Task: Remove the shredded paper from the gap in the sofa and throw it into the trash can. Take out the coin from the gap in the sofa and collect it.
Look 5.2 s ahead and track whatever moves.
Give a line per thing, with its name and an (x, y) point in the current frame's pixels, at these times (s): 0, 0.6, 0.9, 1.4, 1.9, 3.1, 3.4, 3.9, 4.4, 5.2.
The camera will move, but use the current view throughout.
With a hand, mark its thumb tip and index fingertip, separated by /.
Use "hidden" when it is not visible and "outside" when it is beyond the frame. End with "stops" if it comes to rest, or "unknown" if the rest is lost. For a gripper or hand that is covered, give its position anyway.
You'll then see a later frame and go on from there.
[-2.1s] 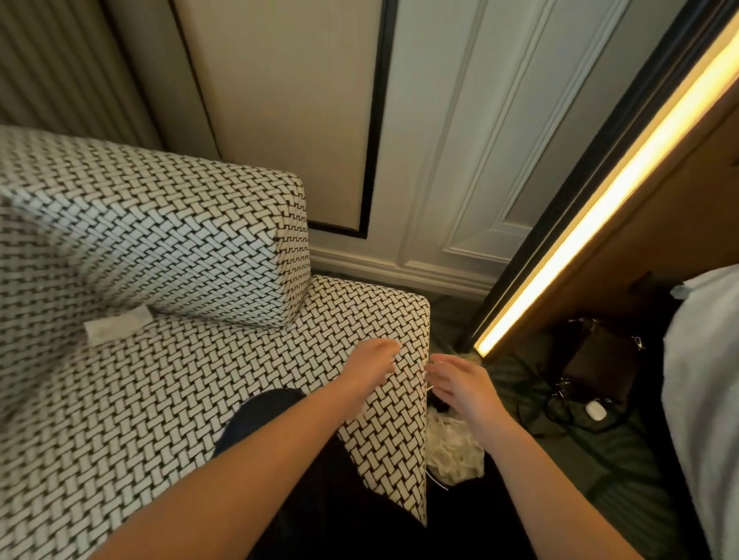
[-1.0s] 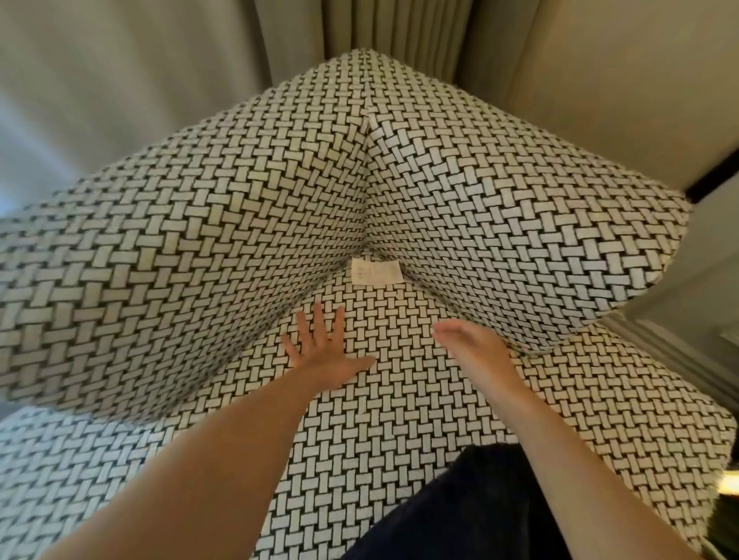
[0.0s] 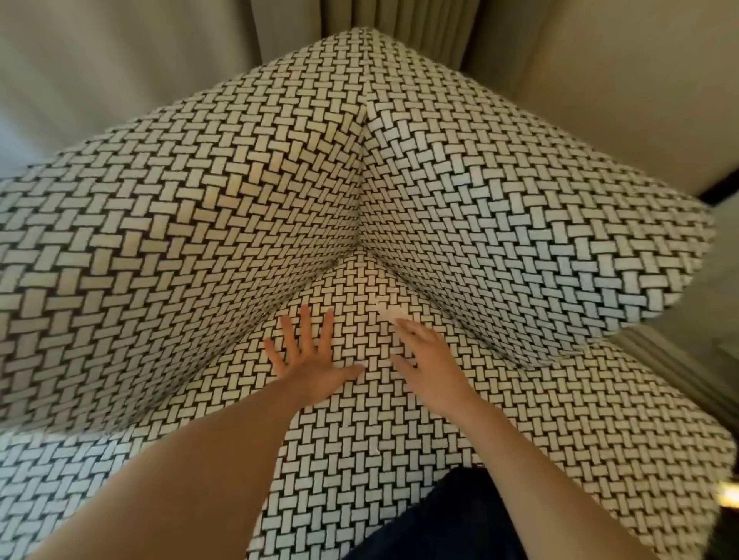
white paper scrap: (393, 313) (611, 455) (628, 523) (601, 504) outside hidden hidden hidden hidden hidden
left hand: (368, 364)/(327, 307) (405, 391)/(390, 338) (454, 462)/(463, 394) (477, 434)/(477, 397) (724, 558)/(716, 540) (640, 420)/(647, 417) (436, 376)/(431, 330) (381, 347)/(371, 303) (371, 345)/(367, 302) (368, 344)/(366, 303)
right hand: (389, 351)/(392, 315) (634, 488)/(619, 466) outside/(629, 528) (596, 555)/(591, 515) outside outside (572, 445)/(601, 475) (473, 358)/(487, 374) (416, 329)/(444, 308) (416, 339)/(449, 307)

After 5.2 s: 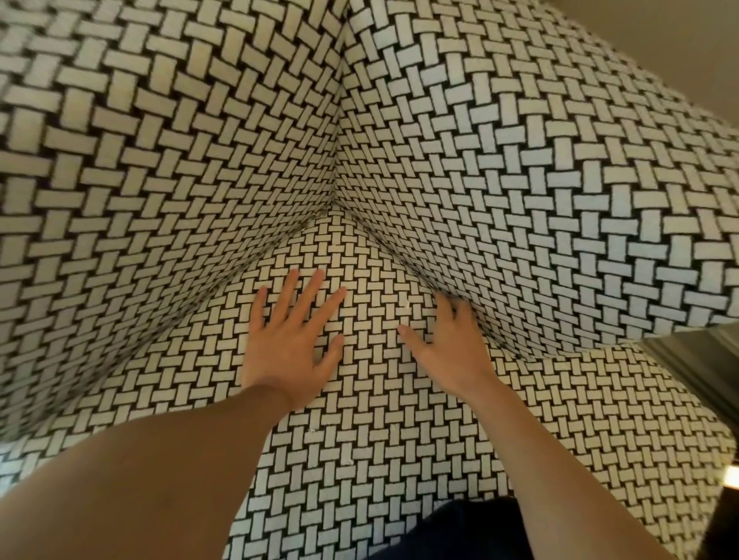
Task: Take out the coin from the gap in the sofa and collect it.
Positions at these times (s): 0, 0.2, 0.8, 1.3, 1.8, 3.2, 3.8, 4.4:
right hand: (399, 323)/(438, 284) (400, 318)/(440, 276) (397, 298)/(437, 279) (404, 309)/(434, 277) (387, 321)/(423, 276) (380, 275)/(417, 263) (384, 263)/(420, 262) (385, 282)/(404, 260)

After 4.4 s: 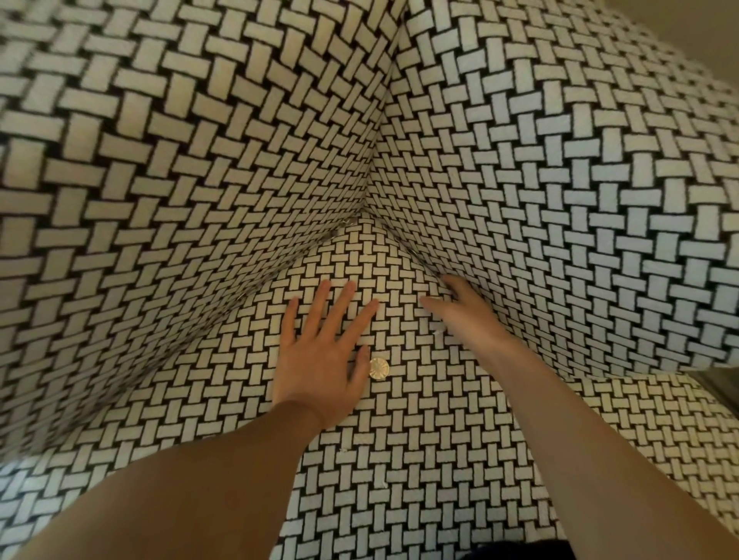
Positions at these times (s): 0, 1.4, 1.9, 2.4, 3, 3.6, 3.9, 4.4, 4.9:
right hand: (418, 294)/(435, 271) (396, 263)/(425, 252) (394, 261)/(416, 243) (391, 260)/(414, 242) (397, 289)/(406, 246) (392, 298)/(371, 295) (339, 254)/(345, 211) (353, 249)/(349, 223) (407, 321)/(391, 293)

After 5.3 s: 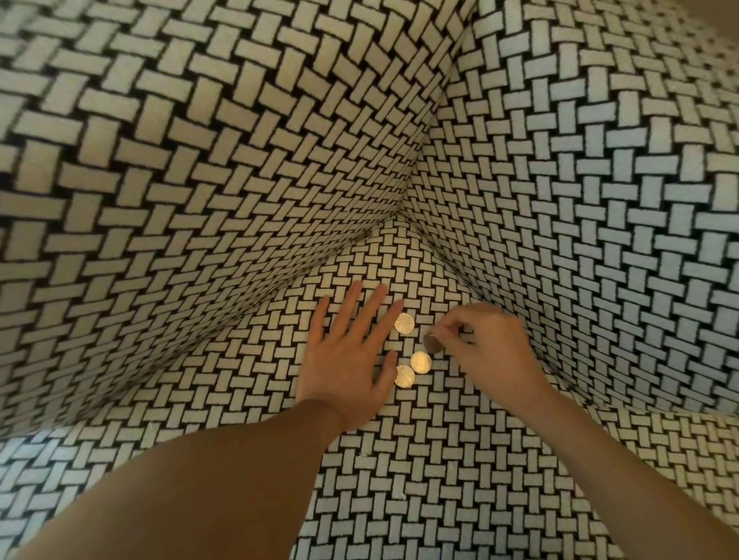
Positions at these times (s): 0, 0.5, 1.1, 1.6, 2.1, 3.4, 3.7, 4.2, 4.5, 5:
right hand: (430, 330)/(433, 339) (359, 248)/(363, 218) (364, 265)/(371, 241) (412, 319)/(414, 294) (500, 320)/(504, 340) (474, 320)/(487, 314) (473, 314)/(483, 290) (445, 266)/(463, 269) (445, 265)/(460, 274) (454, 283)/(454, 260)

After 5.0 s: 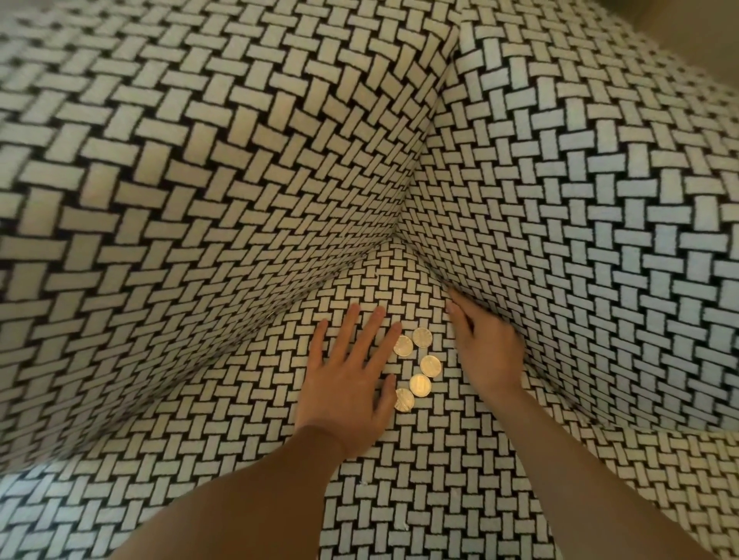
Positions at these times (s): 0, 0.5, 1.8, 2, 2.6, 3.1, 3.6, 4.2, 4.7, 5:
right hand: (451, 303)/(451, 280) (442, 313)/(435, 259) (432, 305)/(425, 257) (453, 323)/(461, 295) (466, 326)/(494, 339) (469, 339)/(497, 324) (508, 368)/(519, 351) (505, 349)/(516, 384) (530, 374)/(522, 358) (528, 375)/(526, 360)

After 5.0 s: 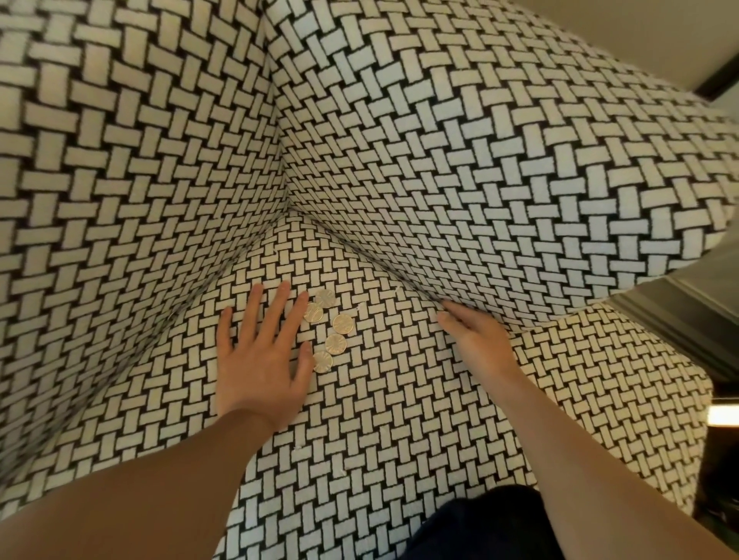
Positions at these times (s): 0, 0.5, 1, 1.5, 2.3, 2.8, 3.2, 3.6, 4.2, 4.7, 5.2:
left hand: (305, 342)/(299, 292) (305, 342)/(299, 292) (306, 342)/(298, 290) (305, 340)/(298, 287) (285, 376)/(275, 311) (242, 441)/(243, 386) (239, 436)/(242, 378) (233, 436)/(239, 375) (236, 436)/(239, 376) (235, 434)/(239, 371) (234, 435)/(240, 370)
right hand: (434, 309)/(435, 298) (429, 304)/(427, 291) (392, 283)/(397, 281) (400, 287)/(397, 285) (317, 371)/(309, 363) (181, 357)/(173, 310) (151, 338)/(171, 303) (146, 343)/(166, 317) (160, 342)/(164, 319) (242, 377)/(238, 369) (217, 280)/(249, 232)

